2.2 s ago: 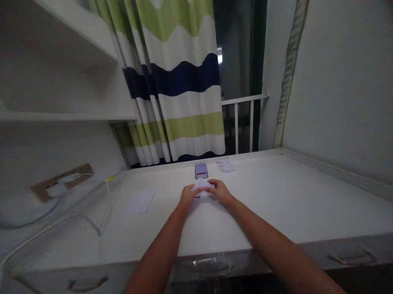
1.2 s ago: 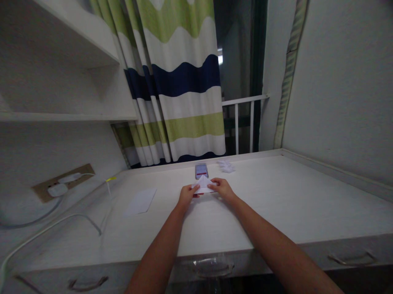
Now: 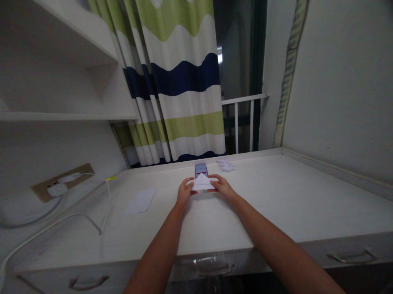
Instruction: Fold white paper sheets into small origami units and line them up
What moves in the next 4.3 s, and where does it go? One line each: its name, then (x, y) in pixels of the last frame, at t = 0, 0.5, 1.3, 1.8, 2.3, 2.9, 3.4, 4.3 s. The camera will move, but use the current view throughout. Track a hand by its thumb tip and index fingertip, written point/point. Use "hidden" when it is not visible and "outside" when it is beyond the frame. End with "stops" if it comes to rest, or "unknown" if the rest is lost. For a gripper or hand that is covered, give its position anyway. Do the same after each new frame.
partly folded white paper: (203, 183) (202, 182) (201, 182) (202, 182) (203, 184) (204, 190) stops
left hand: (195, 181)/(194, 179) (195, 183)/(196, 182) (198, 186)/(197, 180) (198, 185)/(198, 182) (198, 186)/(198, 185) (201, 187)/(202, 187) stops
right hand: (209, 181)/(208, 178) (209, 185)/(207, 182) (210, 184)/(208, 180) (210, 183)/(209, 180) (210, 182)/(210, 182) (207, 186)/(206, 184) (208, 185)/(208, 186) (207, 187)/(206, 187)

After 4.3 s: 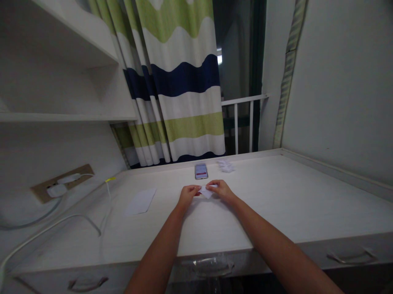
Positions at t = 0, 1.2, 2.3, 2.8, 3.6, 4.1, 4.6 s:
partly folded white paper: (206, 191) (203, 183) (204, 190) stops
left hand: (202, 187)/(203, 189) (195, 181)/(198, 183) (205, 191)/(204, 190) (205, 191)/(202, 190) (206, 195)/(205, 185) (202, 191)/(203, 183) (204, 188)/(205, 183)
right hand: (207, 187)/(206, 188) (210, 179)/(209, 181) (205, 188)/(207, 180) (206, 189)/(206, 181) (209, 189)/(207, 187) stops

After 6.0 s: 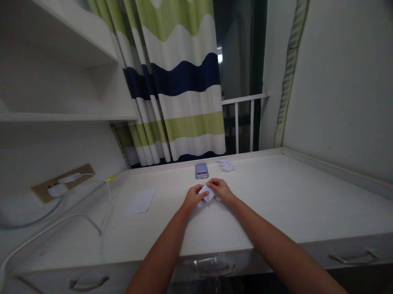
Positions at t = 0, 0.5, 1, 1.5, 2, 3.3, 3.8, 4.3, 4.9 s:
partly folded white paper: (207, 193) (208, 193) (208, 194) (205, 190) (205, 188) (199, 186) (198, 187) (202, 185) (202, 191)
left hand: (210, 193)/(207, 191) (211, 193)/(207, 195) (209, 190)/(208, 196) (204, 185)/(205, 190) (205, 186)/(206, 186) (203, 189)/(198, 185) stops

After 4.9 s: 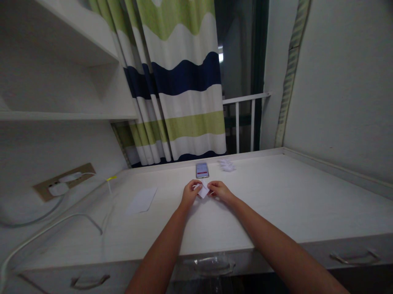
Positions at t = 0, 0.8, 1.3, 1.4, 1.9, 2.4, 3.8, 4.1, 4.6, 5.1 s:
right hand: (206, 186)/(207, 189) (203, 190)/(206, 188) (205, 189)/(206, 189) (205, 189)/(206, 190) (204, 190)/(204, 191) (205, 191)/(205, 189) (209, 186)/(210, 181) (209, 184)/(209, 180) (208, 186)/(209, 182) (208, 187)/(207, 185)

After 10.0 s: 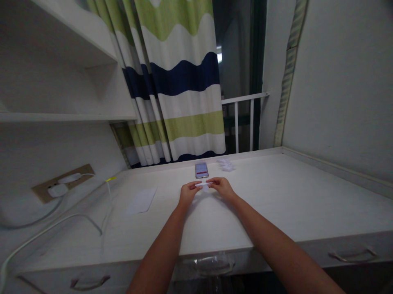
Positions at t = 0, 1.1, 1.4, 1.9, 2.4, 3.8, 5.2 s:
left hand: (204, 187)/(202, 182) (203, 187)/(203, 188) (203, 188)/(203, 189) (202, 186)/(203, 192) (209, 194)/(203, 189) (207, 190)/(206, 187) (205, 192)/(199, 184)

